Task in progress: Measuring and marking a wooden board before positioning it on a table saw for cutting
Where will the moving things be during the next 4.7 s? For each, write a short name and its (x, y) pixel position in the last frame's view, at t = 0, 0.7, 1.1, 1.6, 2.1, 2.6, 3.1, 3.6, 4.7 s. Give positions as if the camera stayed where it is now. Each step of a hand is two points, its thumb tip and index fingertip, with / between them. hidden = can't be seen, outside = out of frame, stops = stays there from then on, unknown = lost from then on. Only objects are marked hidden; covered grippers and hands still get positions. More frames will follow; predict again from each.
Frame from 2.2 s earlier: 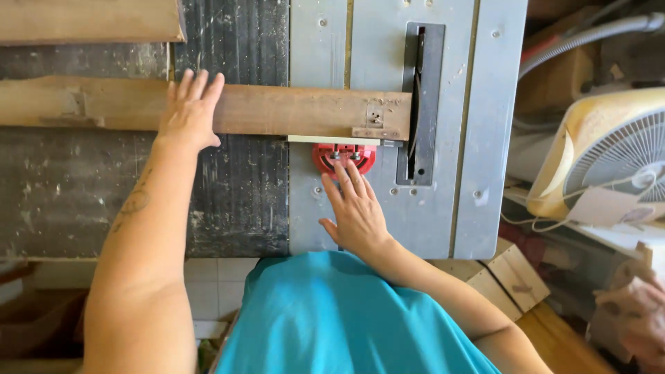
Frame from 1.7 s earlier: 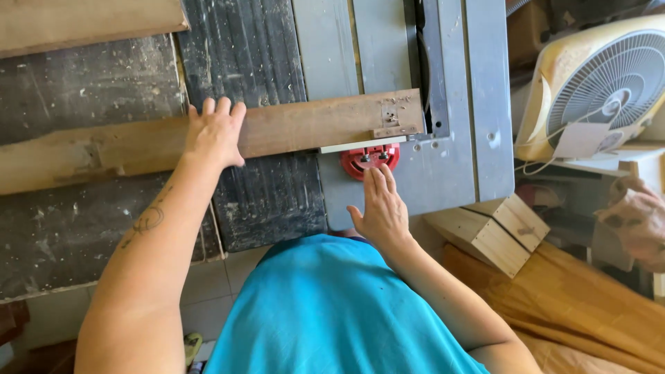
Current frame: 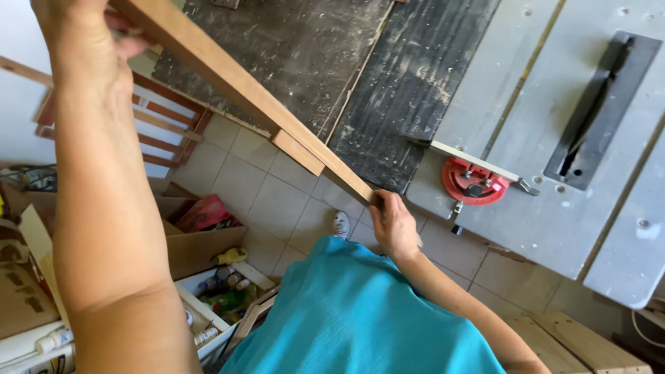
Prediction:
long tapered wooden board with cleats: (255, 104) (239, 125) (247, 110) (253, 109) stops
yellow and black tape measure: hidden outside outside outside outside outside (179, 116) (209, 117) (148, 70)
white pencil: hidden hidden hidden hidden hidden (57, 228) (151, 115) (204, 115) hidden
left hand: outside (185, 64)/(173, 95) (190, 54)/(172, 83) (190, 145)/(191, 151) (94, 246)/(85, 266) (69, 231)/(70, 235) (163, 108)/(170, 114) (210, 131)/(216, 121) (112, 44)/(110, 39)
right hand: (373, 208)/(376, 195) (332, 178)/(332, 170) (336, 158)/(337, 153) unknown

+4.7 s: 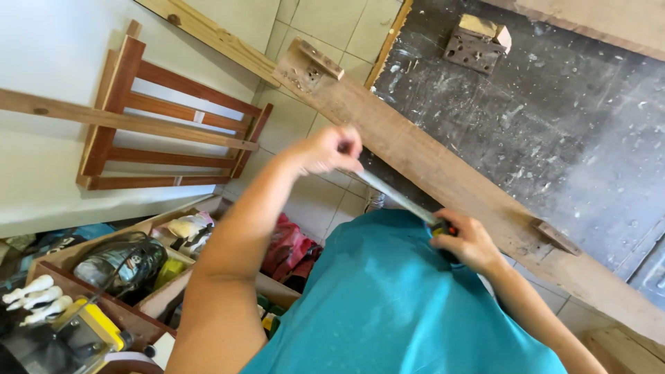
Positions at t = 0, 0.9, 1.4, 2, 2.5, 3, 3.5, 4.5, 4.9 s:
yellow and black tape measure: (444, 229) (482, 240) (568, 306) (579, 311) (576, 312) (594, 325) stops
white pencil: hidden (264, 45) (294, 72) (342, 115) (508, 233) (489, 222) (552, 266) (566, 269) (521, 234)
left hand: (364, 176)/(355, 164) (288, 59)/(278, 55) unknown
right hand: (427, 241)/(430, 217) (480, 217)/(476, 230) (563, 275)/(560, 285) (566, 276)/(556, 281) (567, 277)/(557, 284) (586, 289)/(575, 293) stops

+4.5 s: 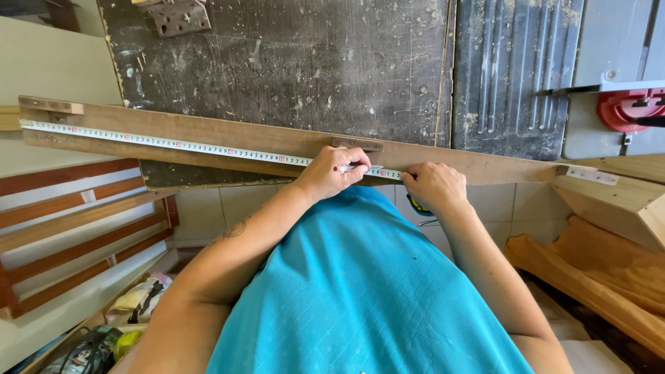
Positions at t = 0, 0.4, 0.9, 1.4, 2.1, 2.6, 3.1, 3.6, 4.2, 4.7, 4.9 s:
long tapered wooden board with cleats: (306, 151) (306, 151) (306, 151) (306, 151) (306, 151) (306, 151) (306, 151) (306, 151) (306, 151) (312, 174) (341, 201)
yellow and black tape measure: (420, 202) (422, 203) (421, 202) (421, 202) (396, 214) (379, 217) (410, 220) (418, 108) (416, 70) stops
white pencil: (355, 167) (298, 159) (304, 157) (304, 155) (247, 166) (293, 179) (271, 168) (250, 86) (278, 60) stops
left hand: (365, 164)/(370, 163) (315, 161)/(316, 158) (311, 157)/(314, 156) (311, 158)/(313, 158) (256, 184)/(254, 184) (307, 182)/(318, 177) (286, 189)/(282, 171) (245, 115)/(252, 81) (215, 184)/(204, 115) (190, 191)/(194, 137) (210, 225)/(211, 174)
right hand: (405, 174)/(408, 176) (405, 175)/(408, 179) (404, 174)/(408, 182) (403, 175)/(408, 181) (374, 198)/(375, 195) (350, 203)/(360, 203) (386, 196)/(391, 209) (413, 72)/(421, 86) (415, 130)/(432, 107) (442, 212)/(449, 169) (481, 246)/(493, 202)

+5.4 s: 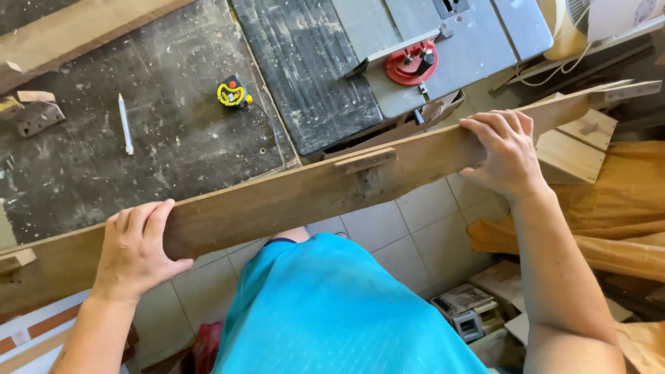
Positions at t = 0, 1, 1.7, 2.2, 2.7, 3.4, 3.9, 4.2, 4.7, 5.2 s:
long tapered wooden board with cleats: (327, 194) outside (432, 38) (417, 40) (410, 38) (407, 56) (412, 49) (411, 51) (414, 50) (408, 46)
red miter gauge: (412, 62) (412, 62) (412, 62) (412, 62) (412, 62) (412, 62) (412, 62) (412, 62) (412, 62) (419, 80)
yellow and black tape measure: (233, 95) (233, 95) (235, 85) (203, 101) stops
left hand: (185, 262)/(168, 203) (325, 13)/outside (256, 98)/(236, 75) (322, 20)/outside (331, 47)/(313, 40) (323, 79)/(309, 71) (415, 78)/(391, 26) (396, 82)/(392, 29) (391, 79)/(402, 30) (389, 72)/(404, 26)
right hand: (464, 166)/(463, 123) outside (559, 11)/outside (539, 10)/outside (519, 8)/outside (508, 20)/outside (507, 20)/outside (508, 20)/outside (464, 97)/(457, 103) (435, 84)/(433, 100)

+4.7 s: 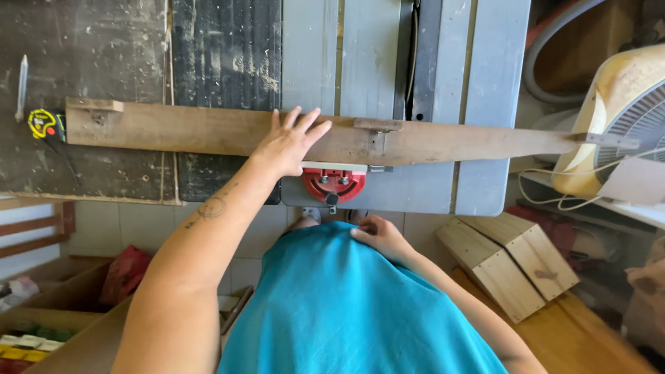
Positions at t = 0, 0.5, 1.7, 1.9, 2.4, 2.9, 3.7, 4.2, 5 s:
long tapered wooden board with cleats: (348, 140) (340, 135) (335, 108) (334, 106) (331, 100) (329, 94) (329, 87) (332, 86) (333, 80)
red miter gauge: (334, 182) (333, 177) (334, 153) (333, 151) (334, 145) (334, 139) (334, 133) (333, 132) (334, 127)
left hand: (293, 168)/(327, 123) (293, 160)/(331, 120) (293, 140)/(329, 96) (293, 137)/(329, 94) (291, 131)/(328, 88) (292, 126)/(328, 82) (292, 119)/(329, 75) (292, 116)/(328, 74) (299, 115)/(331, 64)
right hand: (355, 225)/(358, 220) (339, 193)/(338, 202) (334, 184)/(340, 168) (335, 182)/(341, 166) (337, 176)/(342, 160) (338, 171)/(343, 156) (339, 165)/(343, 150) (338, 163)/(342, 146) (338, 158)/(341, 145)

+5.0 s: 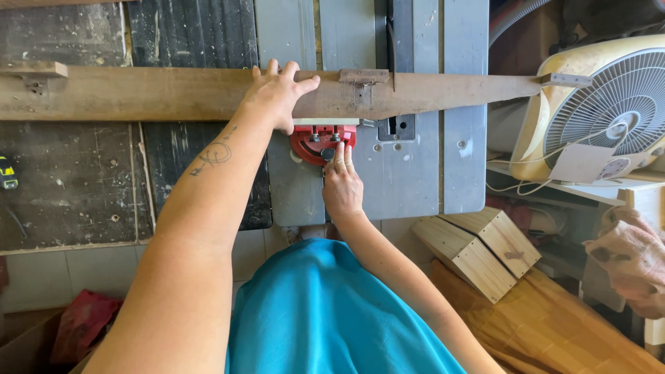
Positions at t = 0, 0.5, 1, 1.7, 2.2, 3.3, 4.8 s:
long tapered wooden board with cleats: (322, 96) (321, 91) (324, 88) (325, 84) (323, 83) (317, 84) (184, 56)
red miter gauge: (323, 141) (323, 137) (324, 135) (324, 131) (324, 130) (321, 129) (318, 105)
left hand: (290, 132)/(318, 79) (289, 129)/(318, 76) (289, 125)/(318, 74) (288, 122)/(318, 69) (287, 118)/(318, 69) (283, 116)/(315, 67) (282, 100)/(308, 47)
right hand: (330, 171)/(330, 158) (331, 170)/(331, 156) (333, 170)/(331, 151) (327, 165)/(332, 145) (426, 110)/(427, 87) (457, 104)/(453, 60) (467, 98)/(465, 54)

